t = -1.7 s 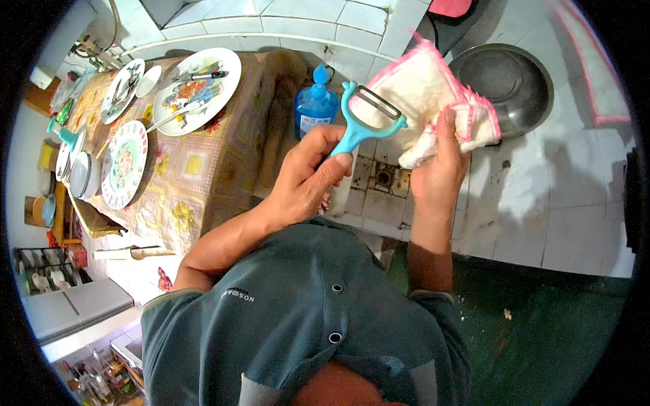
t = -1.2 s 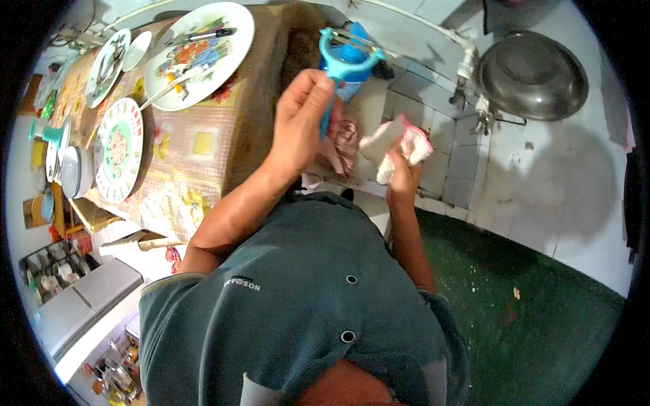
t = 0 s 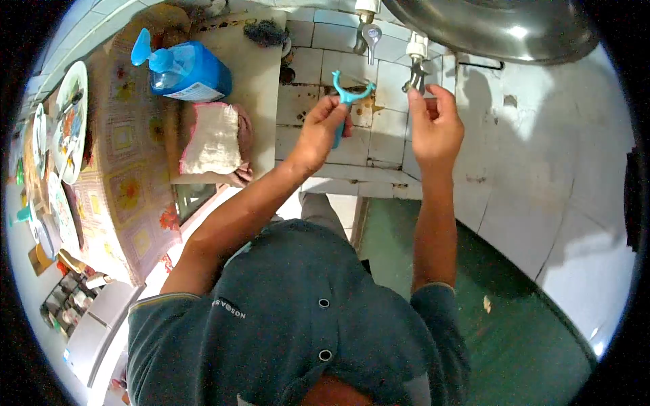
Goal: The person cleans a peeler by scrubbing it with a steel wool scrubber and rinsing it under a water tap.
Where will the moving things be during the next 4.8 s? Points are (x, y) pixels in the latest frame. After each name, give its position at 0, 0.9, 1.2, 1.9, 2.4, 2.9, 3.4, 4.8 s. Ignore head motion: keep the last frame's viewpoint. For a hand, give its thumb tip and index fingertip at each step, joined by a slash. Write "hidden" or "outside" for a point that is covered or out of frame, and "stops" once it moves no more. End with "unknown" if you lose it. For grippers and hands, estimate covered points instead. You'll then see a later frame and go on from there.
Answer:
light blue Y-shaped peeler: (346, 99) (379, 91) (384, 96) (396, 89) (400, 95) (400, 93) (352, 107) (338, 125)
steel wool scrubber: (264, 33) (264, 33) (264, 33) (264, 33) (264, 33) (264, 33) (264, 33) (360, 132)
left hand: (343, 106)/(348, 108) (380, 97)/(381, 101) (385, 102)/(386, 104) (396, 88)/(397, 97) (403, 92)/(407, 97) (403, 86)/(408, 92) (357, 107)/(360, 116) (343, 142)/(347, 132)
right hand: (410, 95)/(427, 90) (416, 83)/(419, 83) (421, 88)/(423, 84) (425, 88)/(428, 82) (427, 86)/(427, 80) (426, 88)/(425, 81) (378, 99)/(387, 89) (348, 143)/(370, 122)

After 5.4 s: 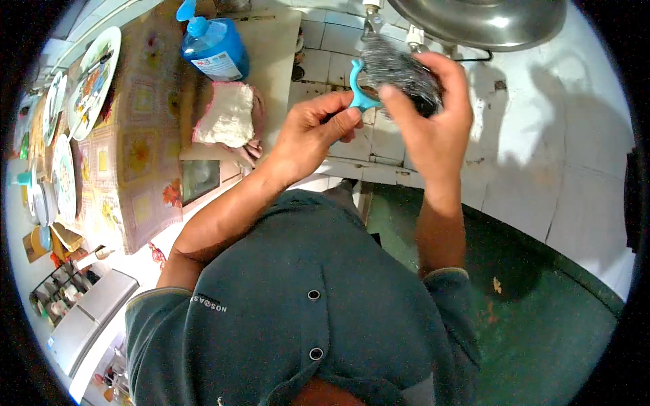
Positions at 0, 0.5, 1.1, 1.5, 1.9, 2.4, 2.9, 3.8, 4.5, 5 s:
light blue Y-shaped peeler: (360, 100) (364, 101) (363, 97) (375, 106) (360, 100) (361, 110) (353, 109) (357, 100) (366, 99) (359, 94)
steel wool scrubber: (402, 77) (427, 88) (435, 86) (482, 101) (477, 99) (438, 146) (429, 122) (383, 92) (406, 132) (375, 122)
left hand: (358, 113)/(366, 109) (359, 117)/(360, 108) (360, 114)/(363, 107) (369, 124)/(375, 106) (357, 114)/(367, 112) (358, 125)/(366, 118) (349, 126)/(348, 112) (351, 117)/(355, 97) (360, 116)/(367, 100) (356, 111)/(358, 94)
right hand: (387, 89)/(417, 59) (405, 91)/(430, 78) (419, 89)/(436, 68) (466, 105)/(487, 74) (471, 90)/(483, 70) (427, 142)/(439, 108) (422, 122)/(423, 94) (405, 105)/(389, 73) (409, 135)/(410, 108) (378, 114)/(383, 87)

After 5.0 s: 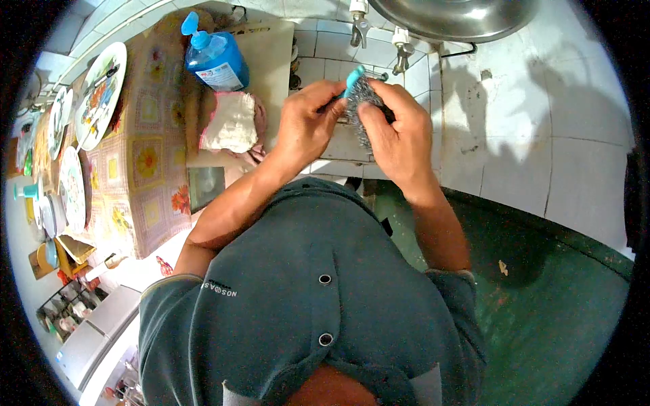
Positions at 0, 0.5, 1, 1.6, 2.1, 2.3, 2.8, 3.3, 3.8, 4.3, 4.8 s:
light blue Y-shaped peeler: (349, 89) (343, 84) (340, 89) (338, 89) (337, 88) (335, 86) (330, 88) (335, 86) (333, 91) (336, 92) (330, 86)
steel wool scrubber: (365, 110) (357, 109) (354, 112) (351, 105) (353, 111) (357, 92) (353, 94) (409, 111) (413, 96) (373, 81) (367, 79)
left hand: (348, 105)/(349, 90) (338, 100)/(338, 88) (333, 101)/(336, 89) (333, 101)/(334, 90) (330, 98)/(332, 87) (329, 97)/(328, 88) (325, 99)/(326, 91) (328, 94)/(336, 94) (328, 99)/(336, 95) (335, 104)/(337, 97) (326, 96)/(329, 92)
right hand: (368, 105)/(370, 81) (353, 93)/(347, 81) (349, 106)/(347, 95) (351, 101)/(356, 89) (347, 104)/(341, 90) (367, 98)/(359, 82) (361, 104)/(353, 86) (408, 102)/(409, 86) (422, 96)/(418, 75) (393, 95)/(366, 77) (385, 86)/(360, 70)

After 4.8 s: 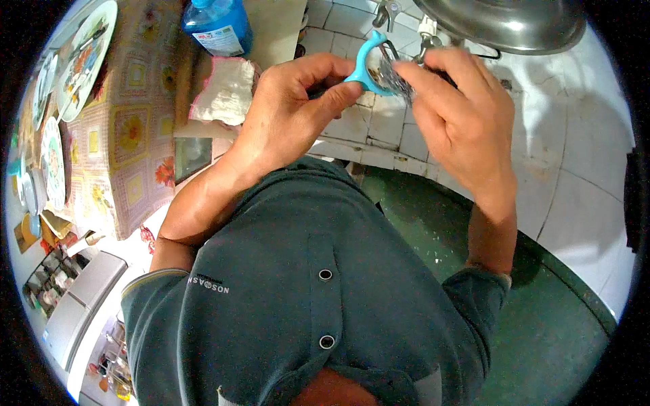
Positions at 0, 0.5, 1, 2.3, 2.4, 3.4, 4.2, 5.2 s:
light blue Y-shaped peeler: (361, 76) (360, 82) (353, 91) (357, 84) (357, 82) (358, 89) (343, 101) (338, 95)
steel wool scrubber: (408, 79) (398, 78) (389, 99) (427, 104) (432, 103) (395, 117) (369, 107) (372, 95)
left hand: (356, 88)/(357, 82) (357, 98)/(358, 91) (349, 101)/(349, 93) (354, 96)/(357, 88) (353, 96)/(355, 87) (349, 78)/(350, 67) (342, 90)/(343, 79) (336, 87)/(338, 71)
right hand: (426, 92)/(405, 68) (410, 91)/(400, 72) (399, 106)/(394, 89) (432, 89)/(424, 69) (438, 85)/(430, 66) (392, 109)/(401, 89) (369, 101)/(377, 88) (366, 89)/(375, 77)

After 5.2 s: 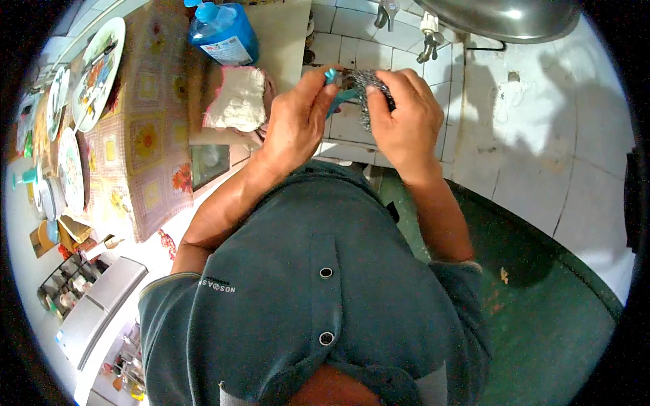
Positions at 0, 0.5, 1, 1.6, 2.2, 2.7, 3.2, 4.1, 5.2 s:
light blue Y-shaped peeler: (339, 96) (339, 98) (343, 99) (346, 97) (341, 97) (342, 105) (342, 111) (337, 125) (340, 132)
steel wool scrubber: (372, 94) (356, 93) (364, 94) (365, 91) (359, 93) (392, 127) (414, 136) (378, 126) (345, 124)
left hand: (337, 89)/(338, 74) (335, 90)/(336, 75) (335, 92)/(336, 79) (339, 90)/(339, 77) (339, 91)/(338, 80) (338, 84)/(337, 96) (335, 89)/(339, 101) (320, 90)/(325, 92) (327, 104)/(331, 101)
right hand: (366, 89)/(374, 77) (360, 89)/(365, 77) (365, 88)/(370, 78) (362, 87)/(371, 76) (359, 87)/(364, 74) (385, 113)/(392, 98) (415, 112)/(410, 99) (382, 98)/(384, 90) (346, 121)/(348, 111)

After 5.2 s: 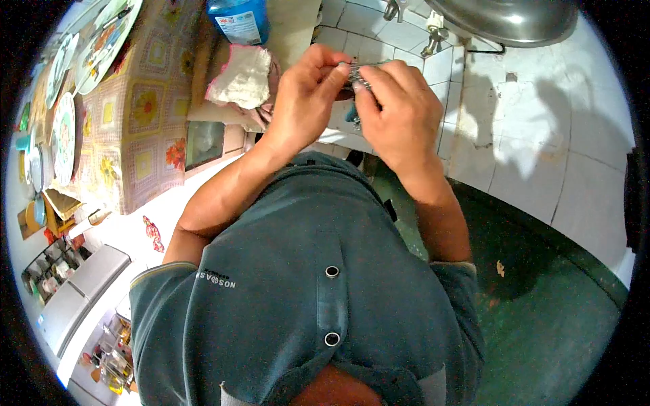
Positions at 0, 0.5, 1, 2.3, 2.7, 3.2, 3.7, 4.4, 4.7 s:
light blue Y-shaped peeler: (353, 96) (368, 87) (381, 85) (371, 79) (373, 76) (386, 63) (368, 57) (372, 60) (359, 72)
steel wool scrubber: (361, 86) (429, 110) (407, 97) (387, 83) (392, 83) (405, 81) (399, 75) (418, 75) (417, 100)
left hand: (344, 66)/(347, 67) (341, 54)/(348, 62) (354, 51)/(361, 57) (366, 55)/(369, 51) (369, 51)/(371, 50) (385, 66)/(385, 64) (374, 65)/(371, 63) (375, 62)/(369, 61) (369, 76)/(361, 78)
right hand: (361, 84)/(365, 74) (442, 86)/(436, 80) (410, 80)/(411, 72) (382, 74)/(404, 60) (390, 70)/(412, 57) (412, 63)/(423, 54) (397, 65)/(401, 51) (416, 60)/(419, 51) (419, 82)/(424, 78)

